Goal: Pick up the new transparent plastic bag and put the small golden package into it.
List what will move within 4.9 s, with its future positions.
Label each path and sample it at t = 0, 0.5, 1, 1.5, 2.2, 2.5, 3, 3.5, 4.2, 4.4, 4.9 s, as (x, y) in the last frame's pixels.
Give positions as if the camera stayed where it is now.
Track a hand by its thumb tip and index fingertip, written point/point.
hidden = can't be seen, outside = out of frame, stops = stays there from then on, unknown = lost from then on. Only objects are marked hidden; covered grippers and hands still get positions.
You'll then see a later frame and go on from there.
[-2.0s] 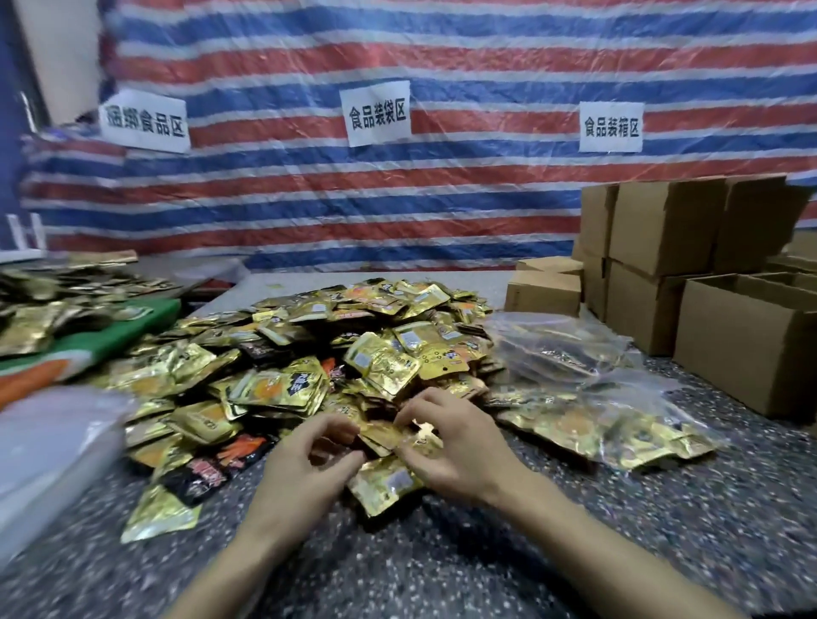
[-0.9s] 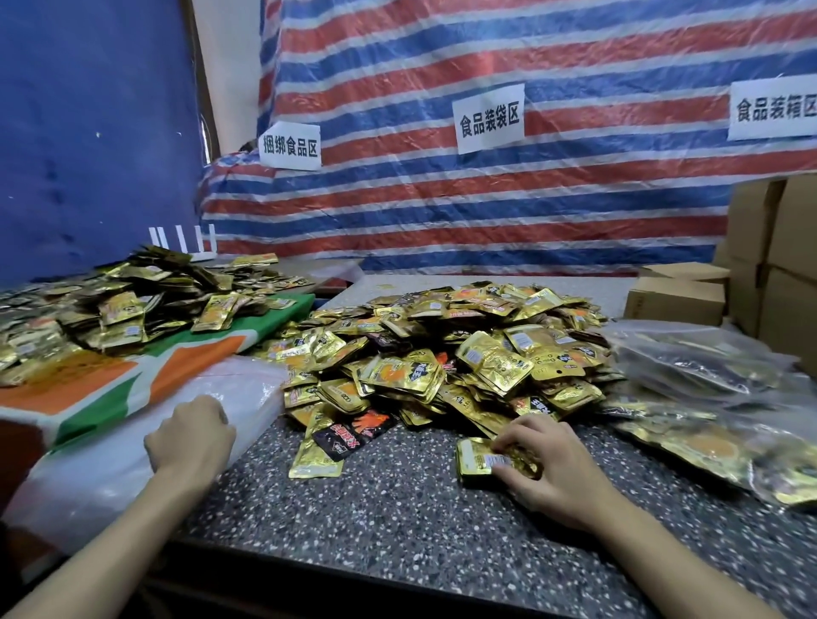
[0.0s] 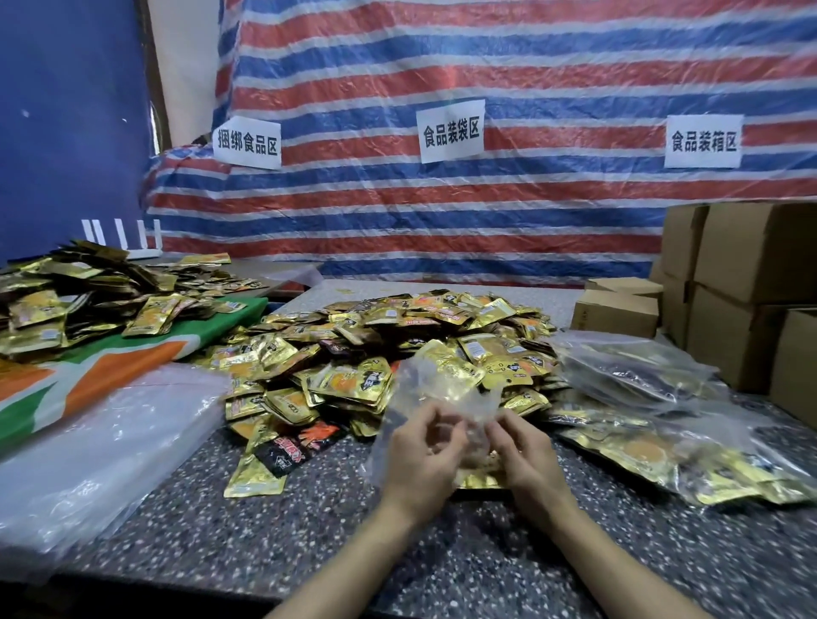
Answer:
transparent zip bag: (428, 415) (425, 438) (427, 429) (461, 416) (530, 459) (547, 481) (552, 479) (508, 468) (490, 444) (520, 432) (541, 446)
golden snack packet bundle: (480, 477) (480, 477) (480, 477) (480, 477) (480, 477) (476, 475) (440, 424) (506, 375) (488, 521) (537, 524) (552, 524)
left hand: (465, 429)/(467, 427) (482, 448)/(485, 462) (452, 430)/(446, 457) (421, 366)/(410, 389) (448, 385)/(454, 400) (454, 492)/(458, 453) (420, 405)/(419, 410) (481, 329)/(458, 366) (498, 337)/(501, 334) (475, 309)/(490, 304) (417, 432)/(444, 401)
right hand: (482, 423)/(473, 431) (474, 430)/(479, 455) (486, 437)/(495, 460) (541, 437)/(489, 390) (598, 437)/(602, 433) (630, 444)/(633, 449) (620, 456)/(620, 456) (561, 449)/(562, 441) (557, 402)/(556, 381) (567, 387)/(581, 385) (583, 382)/(592, 372)

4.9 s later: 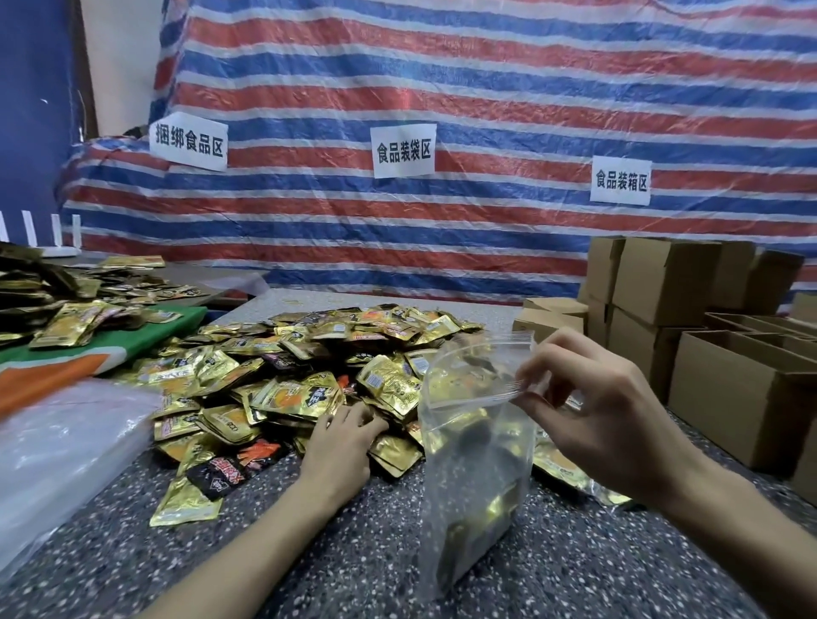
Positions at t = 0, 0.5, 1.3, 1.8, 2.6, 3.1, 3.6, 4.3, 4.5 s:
transparent zip bag: (475, 459) (473, 468) (455, 498) (449, 494) (438, 464) (426, 454) (434, 459) (435, 477) (435, 477)
golden snack packet bundle: (475, 534) (477, 537) (463, 564) (457, 566) (438, 557) (422, 543) (431, 559) (428, 570) (427, 569)
golden snack packet bundle: (347, 415) (368, 373) (453, 318) (438, 456) (426, 479) (417, 473) (428, 484) (427, 492) (427, 492)
left hand: (362, 447)/(389, 416) (379, 351)/(368, 365) (465, 334)/(460, 319) (469, 366)/(418, 379) (380, 352)/(390, 359) (354, 351)/(356, 353) (363, 353)/(365, 358) (379, 364)/(380, 361) (381, 368)/(380, 365)
right hand: (512, 400)/(519, 391) (505, 404)/(515, 398) (484, 404)/(491, 400) (480, 403)/(488, 404) (525, 394)/(536, 393) (518, 379)/(510, 363) (518, 379)/(506, 354) (376, 363)/(380, 370) (378, 361)/(383, 371)

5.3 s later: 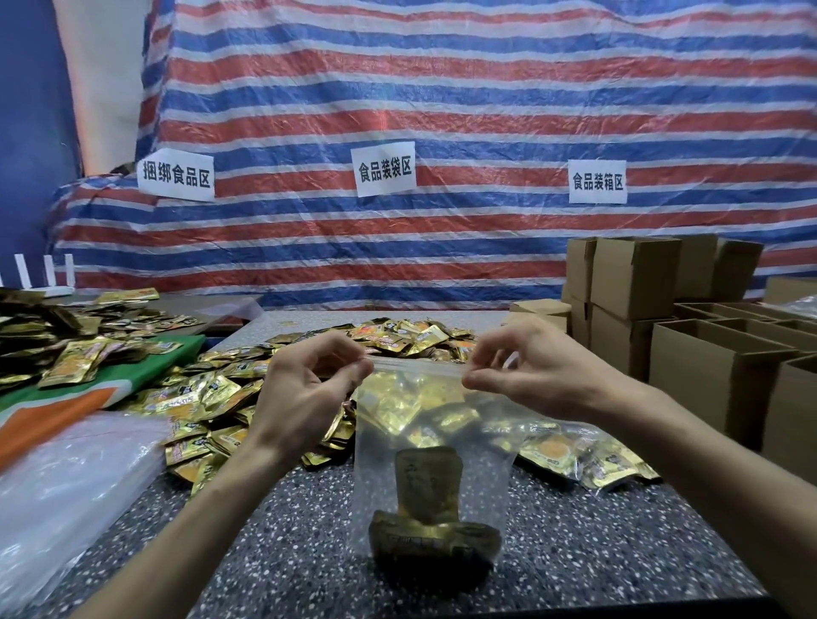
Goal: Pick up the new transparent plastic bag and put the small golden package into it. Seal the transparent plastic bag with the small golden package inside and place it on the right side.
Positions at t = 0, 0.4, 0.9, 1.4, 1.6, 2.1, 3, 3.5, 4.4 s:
transparent zip bag: (434, 462) (466, 460) (486, 452) (492, 439) (496, 438) (594, 262) (509, 376) stops
golden snack packet bundle: (434, 540) (438, 537) (438, 532) (422, 531) (430, 535) (538, 316) hidden hidden hidden
golden snack packet bundle: (429, 484) (433, 481) (433, 477) (432, 481) (427, 498) (558, 268) hidden hidden hidden
left hand: (369, 363)/(372, 367) (371, 361)/(376, 365) (367, 359)/(371, 364) (394, 369)/(399, 379) (410, 377)/(412, 380) (449, 409)/(454, 395) (440, 438)/(445, 436) (405, 432)/(406, 434) (105, 475)/(68, 500)
right hand: (459, 377)/(467, 385) (496, 381)/(498, 388) (516, 381)/(524, 391) (452, 547)/(448, 460) (471, 503)/(449, 504) (576, 291)/(569, 293) (467, 390)/(468, 374) (426, 457)/(427, 451) (428, 461)/(427, 458)

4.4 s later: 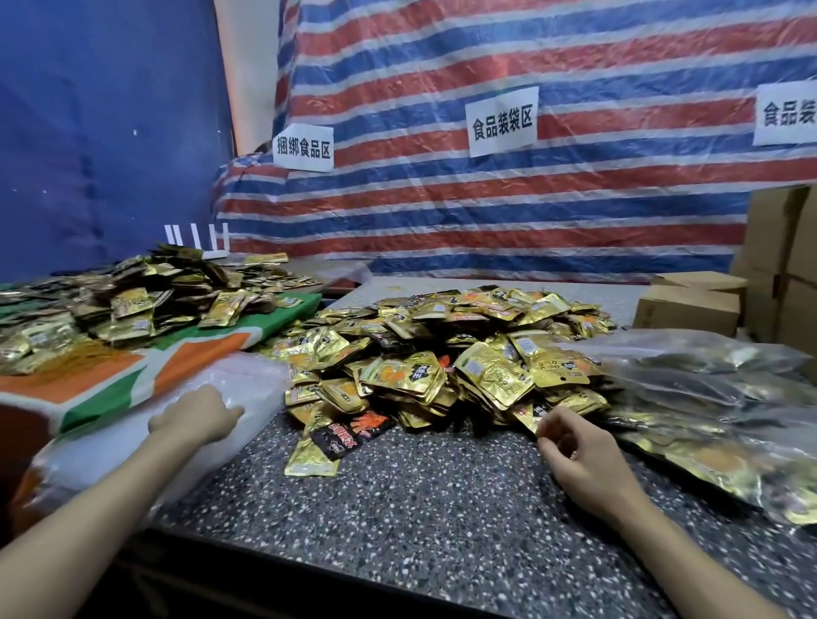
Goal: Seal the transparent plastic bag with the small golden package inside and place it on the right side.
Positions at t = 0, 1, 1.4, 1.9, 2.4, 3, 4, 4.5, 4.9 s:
transparent zip bag with red seal: (211, 415) (535, 462) (525, 481) (512, 463) (504, 449) (510, 464) (542, 486) (551, 483) (565, 463)
golden packet bundle with orange picture: (403, 375) (403, 375) (403, 375) (403, 375) (403, 375) (418, 375) (538, 393) (538, 385) (544, 386)
left hand: (239, 406)/(213, 421) (574, 455)/(569, 444) (537, 412)/(549, 453) (492, 402)/(507, 436) (456, 356)/(465, 398) (417, 389)/(426, 352) (532, 368)/(534, 377) (538, 371)/(535, 367) (535, 370)/(540, 357)
right hand: (539, 445)/(539, 442) (537, 430)/(535, 432) (542, 430)/(536, 433) (559, 419)/(561, 428) (571, 405)/(573, 420) (567, 402)/(562, 426) (575, 400)/(564, 405) (578, 404)/(563, 402) (607, 395)/(581, 394)

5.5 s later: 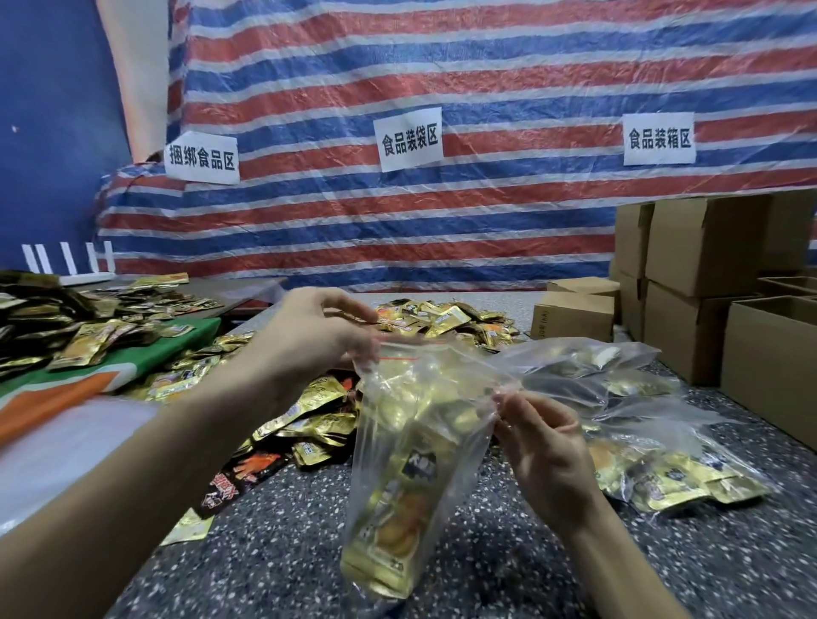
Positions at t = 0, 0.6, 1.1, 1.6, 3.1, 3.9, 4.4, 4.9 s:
transparent zip bag with red seal: (415, 459) (455, 463) (456, 462) (462, 491) (416, 474) (372, 479) (378, 484) (401, 468)
golden packet bundle with orange picture: (400, 510) (448, 518) (456, 517) (457, 541) (424, 514) (372, 566) (388, 554) (414, 531)
golden packet bundle with barcode: hidden (400, 373) (387, 336) (429, 326) (400, 513) (336, 532) (347, 534) (379, 518)
left hand: (372, 353)/(377, 323) (407, 402)/(420, 372) (406, 333)/(390, 328) (454, 325)/(434, 320) (369, 377)/(349, 393) (314, 362)/(323, 332) (297, 360)/(294, 368) (315, 362)/(304, 372)
right hand: (511, 406)/(488, 402) (514, 395)/(505, 395) (510, 390)/(496, 394) (507, 404)/(487, 397) (454, 421)/(465, 413) (472, 406)/(477, 408) (481, 371)/(462, 372) (505, 362)/(458, 336)

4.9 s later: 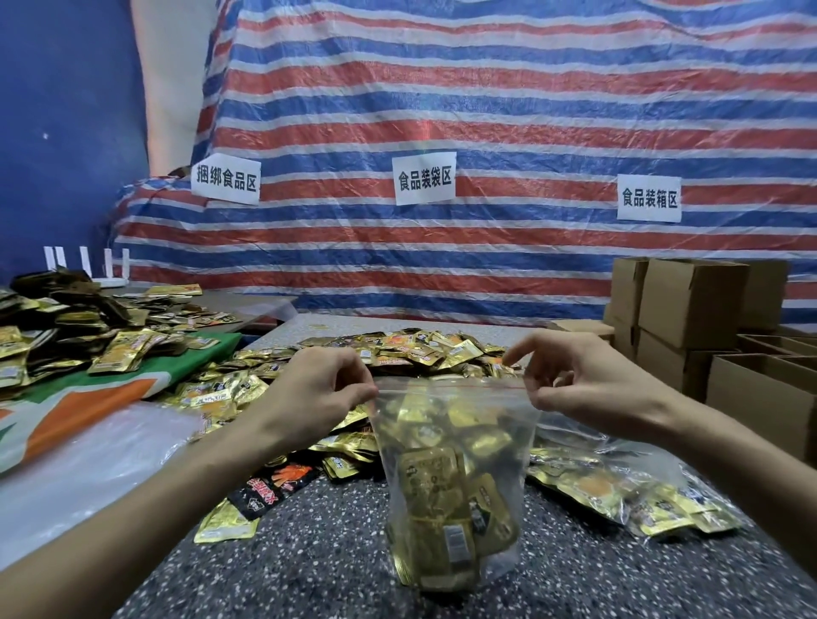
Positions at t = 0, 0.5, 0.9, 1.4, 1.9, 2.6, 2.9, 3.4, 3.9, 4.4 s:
transparent zip bag with red seal: (452, 479) (417, 498) (417, 498) (425, 499) (424, 497) (430, 489) (429, 489) (427, 488) (416, 494) (442, 489)
golden packet bundle with orange picture: (492, 517) (406, 558) (372, 566) (460, 528) (461, 529) (458, 540) (459, 537) (460, 541) (452, 535) (485, 527)
golden packet bundle with barcode: (438, 517) (418, 514) (411, 519) (417, 524) (419, 526) (410, 528) (407, 529) (405, 527) (399, 524) (435, 519)
left hand: (380, 386)/(374, 394) (402, 393)/(403, 394) (399, 387)/(394, 390) (405, 386)/(405, 392) (404, 380)/(407, 384) (388, 377)/(391, 386) (384, 376)/(387, 385) (372, 377)/(376, 383) (356, 390)/(360, 397) (372, 386)/(376, 393)
right hand: (537, 397)/(501, 374) (407, 401)/(405, 396) (401, 395)/(408, 397) (406, 391)/(411, 395) (407, 380)/(412, 387) (467, 406)/(474, 416) (501, 416)/(505, 427) (524, 421)/(525, 430) (501, 426)/(506, 441) (520, 410)/(520, 421)

